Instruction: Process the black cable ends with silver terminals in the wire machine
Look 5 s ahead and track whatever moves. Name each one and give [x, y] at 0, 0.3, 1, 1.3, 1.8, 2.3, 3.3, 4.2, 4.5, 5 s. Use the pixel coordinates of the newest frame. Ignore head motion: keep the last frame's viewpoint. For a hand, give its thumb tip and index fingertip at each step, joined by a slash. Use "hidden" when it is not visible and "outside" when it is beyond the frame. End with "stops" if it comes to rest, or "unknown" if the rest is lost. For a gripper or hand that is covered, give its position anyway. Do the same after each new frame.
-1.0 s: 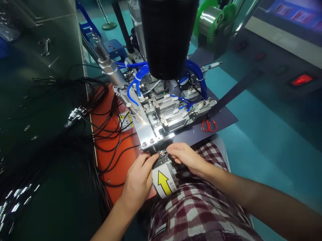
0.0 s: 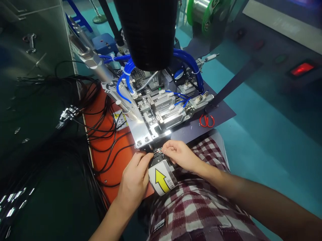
black cable with stripped wire ends: [112, 185] [113, 185] [113, 185] [113, 185] [116, 160] stops
black cable with stripped wire ends: hidden hidden hidden hidden hidden hidden [134, 189] [108, 210] stops
left hand: [147, 162]/[155, 155] [147, 168]/[154, 156] [149, 165]/[157, 154] [150, 164]/[158, 151] [140, 188]/[136, 168] [138, 187]/[136, 167] [110, 201]/[123, 190] [160, 172]/[163, 161] [158, 172]/[162, 163] [158, 174]/[160, 164]
right hand: [161, 149]/[164, 153] [160, 145]/[162, 151] [158, 145]/[164, 154] [158, 144]/[163, 152] [158, 147]/[165, 153] [188, 142]/[184, 148] [174, 186]/[163, 170] [168, 163]/[168, 167] [164, 167]/[165, 171] [162, 171]/[164, 172]

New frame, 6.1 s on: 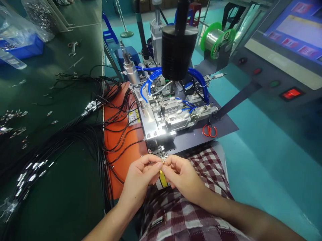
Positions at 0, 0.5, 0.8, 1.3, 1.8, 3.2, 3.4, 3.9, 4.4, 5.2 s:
left hand: [164, 162]/[163, 164] [165, 162]/[164, 166] [168, 168]/[168, 171] [173, 184]/[171, 183] [172, 177]/[165, 179] [166, 162]/[163, 167] [164, 161]/[161, 166] [164, 161]/[163, 164] [160, 165]/[163, 165] [162, 159]/[159, 163]
right hand: [160, 165]/[165, 174] [169, 158]/[168, 160] [168, 163]/[172, 167] [169, 175]/[169, 178] [171, 166]/[167, 167] [165, 158]/[161, 158] [165, 158]/[166, 162] [167, 159]/[167, 163] [168, 160]/[167, 164] [163, 154]/[165, 159]

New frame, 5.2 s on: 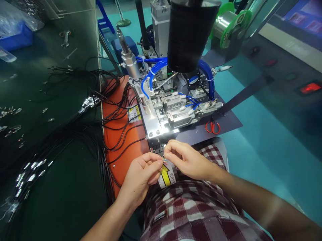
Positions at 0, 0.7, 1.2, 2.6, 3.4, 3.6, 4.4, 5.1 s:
black cable with stripped wire ends: [117, 181] [117, 182] [117, 180] [117, 184] [118, 185] [118, 184] [120, 189] [117, 186]
left hand: [165, 159]/[162, 163] [167, 162]/[164, 165] [171, 171]/[166, 172] [166, 161]/[162, 164] [167, 162]/[164, 166] [167, 160]/[164, 165] [165, 163]/[165, 164] [162, 158]/[161, 164]
right hand: [166, 154]/[169, 159] [170, 160]/[172, 163] [166, 164]/[169, 167] [165, 160]/[169, 162] [166, 158]/[169, 161] [167, 159]/[170, 163] [170, 158]/[169, 163] [167, 160]/[169, 166]

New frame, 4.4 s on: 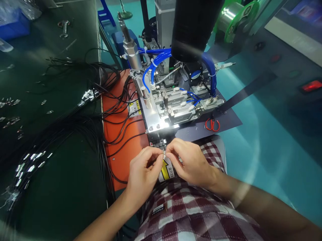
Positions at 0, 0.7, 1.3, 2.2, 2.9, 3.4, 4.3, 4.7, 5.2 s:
black cable with stripped wire ends: [119, 179] [116, 176] [118, 173] [115, 172] stops
left hand: [164, 157]/[164, 157] [162, 151]/[160, 158] [157, 145]/[162, 145] [155, 147]/[162, 142] [156, 148]/[162, 142] [156, 148]/[163, 141] [155, 148]/[162, 142] [158, 147]/[162, 145] [158, 147]/[162, 145]
right hand: [169, 152]/[168, 157] [166, 154]/[168, 160] [168, 139]/[171, 143] [167, 139]/[170, 143] [169, 139]/[170, 143] [170, 139]/[170, 143] [167, 140]/[169, 144] [168, 141]/[169, 145] [169, 139]/[168, 142]

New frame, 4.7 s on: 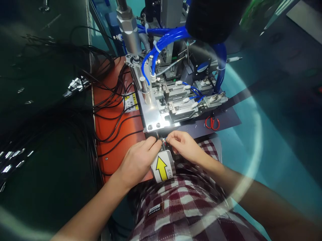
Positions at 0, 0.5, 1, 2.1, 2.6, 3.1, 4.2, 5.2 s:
left hand: [157, 147]/[161, 145] [156, 147]/[160, 145] [157, 147]/[161, 144] [156, 147]/[161, 144] [156, 147]/[161, 144] [157, 147]/[161, 144] [149, 155]/[159, 142] [150, 152]/[162, 140]
right hand: [168, 140]/[168, 144] [169, 138]/[167, 141] [168, 139]/[168, 142] [166, 138]/[167, 141] [165, 144]/[166, 149] [169, 141]/[168, 145] [164, 136]/[166, 141] [164, 134]/[166, 142]

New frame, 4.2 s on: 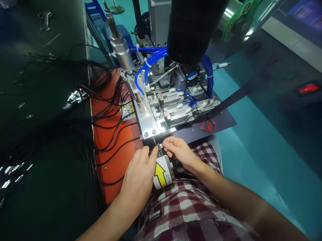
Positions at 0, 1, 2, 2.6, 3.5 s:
black cable with stripped wire ends: [113, 183] [113, 184] [106, 177] stops
left hand: [148, 162]/[157, 148] [148, 159]/[160, 146] [136, 174]/[138, 156] stops
right hand: [161, 142]/[164, 147] [161, 140]/[164, 147] [162, 142]/[165, 148] [169, 140]/[170, 148] [181, 144]/[180, 152]

